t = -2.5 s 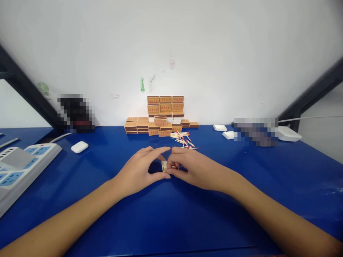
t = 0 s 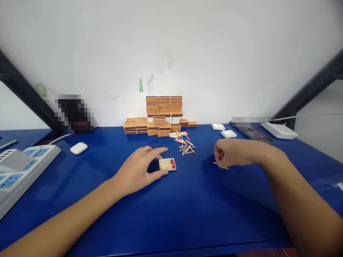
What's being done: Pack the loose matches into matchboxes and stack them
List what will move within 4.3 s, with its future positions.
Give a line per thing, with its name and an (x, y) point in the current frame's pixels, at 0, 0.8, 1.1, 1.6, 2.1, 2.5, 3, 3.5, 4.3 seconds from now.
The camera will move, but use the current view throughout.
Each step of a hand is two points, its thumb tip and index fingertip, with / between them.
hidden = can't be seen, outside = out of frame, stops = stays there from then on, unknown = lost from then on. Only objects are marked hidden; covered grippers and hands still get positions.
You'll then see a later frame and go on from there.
white matchbox tray full of matches: (168, 165) (171, 170) (170, 168) (169, 167) (175, 177) (167, 164) (167, 163) (168, 164) (170, 167)
red-tipped wooden match: (222, 166) (180, 159) (165, 157) (165, 157) (171, 153) (177, 150) hidden hidden hidden
left hand: (166, 171)/(169, 149) (171, 177)/(172, 152) (169, 175)/(172, 149) (168, 174)/(170, 148) (173, 185)/(178, 159) (167, 169)/(167, 149) (167, 169)/(169, 147) (169, 171)/(168, 148) (170, 173)/(171, 148)
right hand: (227, 166)/(226, 168) (177, 165)/(175, 168) (178, 159)/(178, 161) (174, 163)/(177, 166) (171, 156)/(168, 156) (182, 147)/(183, 151) (180, 156)/(179, 161) (178, 158)/(175, 163) (178, 163)/(173, 166)

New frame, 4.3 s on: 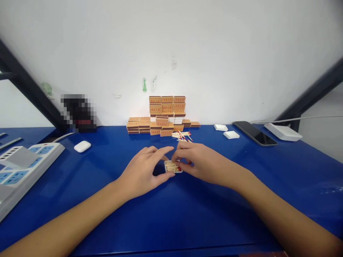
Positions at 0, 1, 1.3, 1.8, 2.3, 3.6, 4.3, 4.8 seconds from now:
right hand: (181, 163)/(176, 166) (180, 166)/(180, 168) (179, 166)/(179, 170) (173, 166)/(172, 168) (175, 165)/(176, 168) (192, 149)/(190, 152) (190, 153)/(189, 155) (190, 156)/(193, 159)

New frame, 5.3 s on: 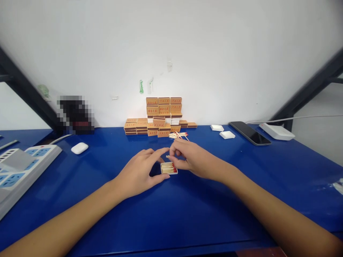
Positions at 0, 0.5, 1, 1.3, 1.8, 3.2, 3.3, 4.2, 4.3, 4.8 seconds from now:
white matchbox tray full of matches: (169, 168) (168, 167) (169, 168) (169, 167) (168, 166) (161, 161) (161, 161) (161, 161) (162, 160) (171, 149)
orange matchbox sleeve: (183, 121) (183, 121) (183, 121) (183, 121) (183, 121) (183, 121) (183, 121) (157, 146) (155, 145) (154, 149)
small bunch of red-tipped matches: (170, 157) hidden hidden hidden hidden (192, 162) stops
left hand: (168, 176)/(171, 149) (167, 174)/(171, 145) (167, 175)/(171, 145) (167, 174)/(170, 145) (166, 173)/(170, 144) (163, 169)/(165, 151) (162, 168)/(163, 148) (157, 154)/(155, 141) (155, 153)/(153, 140) (154, 156)/(154, 145)
right hand: (175, 158)/(177, 160) (169, 165)/(171, 164) (172, 163)/(175, 166) (175, 159)/(176, 164) (177, 163)/(179, 166) (192, 123)/(195, 127) (189, 119)/(194, 125) (164, 146)/(168, 153) (165, 162)/(167, 155) (176, 154)/(173, 146)

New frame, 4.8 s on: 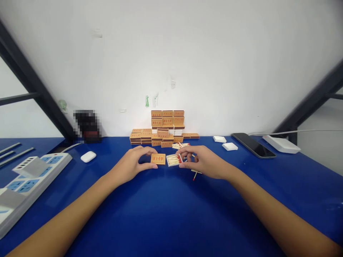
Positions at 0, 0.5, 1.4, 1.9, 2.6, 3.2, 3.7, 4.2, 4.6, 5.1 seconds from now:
white matchbox tray full of matches: (174, 160) (172, 157) (173, 150) (177, 170) (174, 164) (174, 160) (174, 159) (174, 155) (175, 154) hidden
orange matchbox sleeve: (158, 158) (159, 157) (159, 151) (158, 152) (159, 157) (159, 158) (160, 158) (161, 156) (163, 155) (167, 158)
left hand: (158, 166)/(158, 155) (159, 166)/(157, 153) (158, 158)/(157, 145) (157, 159)/(157, 147) (158, 163)/(158, 153) (158, 163)/(159, 153) (159, 163)/(161, 152) (158, 163)/(159, 151) (159, 159)/(161, 150) (166, 164)/(169, 154)
right hand: (179, 164)/(176, 157) (176, 162)/(175, 155) (176, 155)/(177, 148) (180, 169)/(174, 164) (180, 173)/(168, 159) (177, 163)/(174, 158) (178, 163)/(174, 156) (177, 159)/(176, 150) (175, 159)/(174, 152) (170, 164)/(163, 150)

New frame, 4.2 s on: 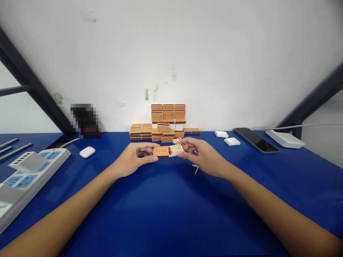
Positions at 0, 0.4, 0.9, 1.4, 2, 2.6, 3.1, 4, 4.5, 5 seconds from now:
orange matchbox sleeve: (161, 151) (164, 150) (168, 153) (168, 154) (167, 161) (145, 122) stops
white matchbox tray: (232, 141) (232, 141) (232, 141) (232, 141) (232, 141) (232, 141) (217, 145) (186, 154) (173, 167) (174, 167)
left hand: (159, 158)/(160, 146) (160, 155)/(161, 145) (167, 160)/(170, 149) (168, 165)/(168, 149) (170, 170)/(168, 154) (150, 125)/(140, 127) (155, 143)/(155, 144) (165, 165)/(165, 152) (176, 183)/(170, 163) (172, 173)/(176, 172)
right hand: (178, 154)/(177, 145) (176, 155)/(175, 147) (171, 159)/(164, 145) (172, 154)/(166, 147) (172, 155)/(169, 153) (183, 151)/(183, 157) (211, 131)/(210, 135) (189, 152)/(198, 148) (178, 161)/(186, 164) (199, 170)/(196, 165)

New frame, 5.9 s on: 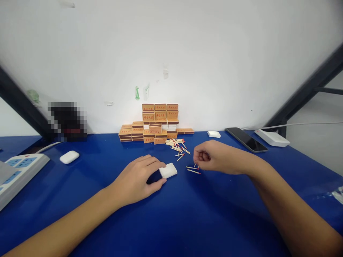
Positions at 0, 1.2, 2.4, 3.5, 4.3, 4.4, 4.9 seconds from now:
small bunch of red-tipped matches: (193, 169) (171, 167) (171, 176) (170, 177) (171, 179) (173, 179) (170, 176)
red-tipped wooden match: (181, 158) hidden (181, 158) (177, 159) (170, 176) (172, 176) hidden
left hand: (165, 179)/(167, 169) (165, 181)/(171, 157) (163, 178)/(170, 156) (162, 179)/(171, 156) (163, 181)/(173, 155) (164, 182)/(174, 156) (162, 178)/(169, 151)
right hand: (199, 165)/(201, 167) (173, 168)/(175, 169) (186, 158)/(186, 160) (179, 158)/(183, 162) (176, 154)/(177, 155) (172, 155)/(174, 154) (170, 168)/(172, 172)

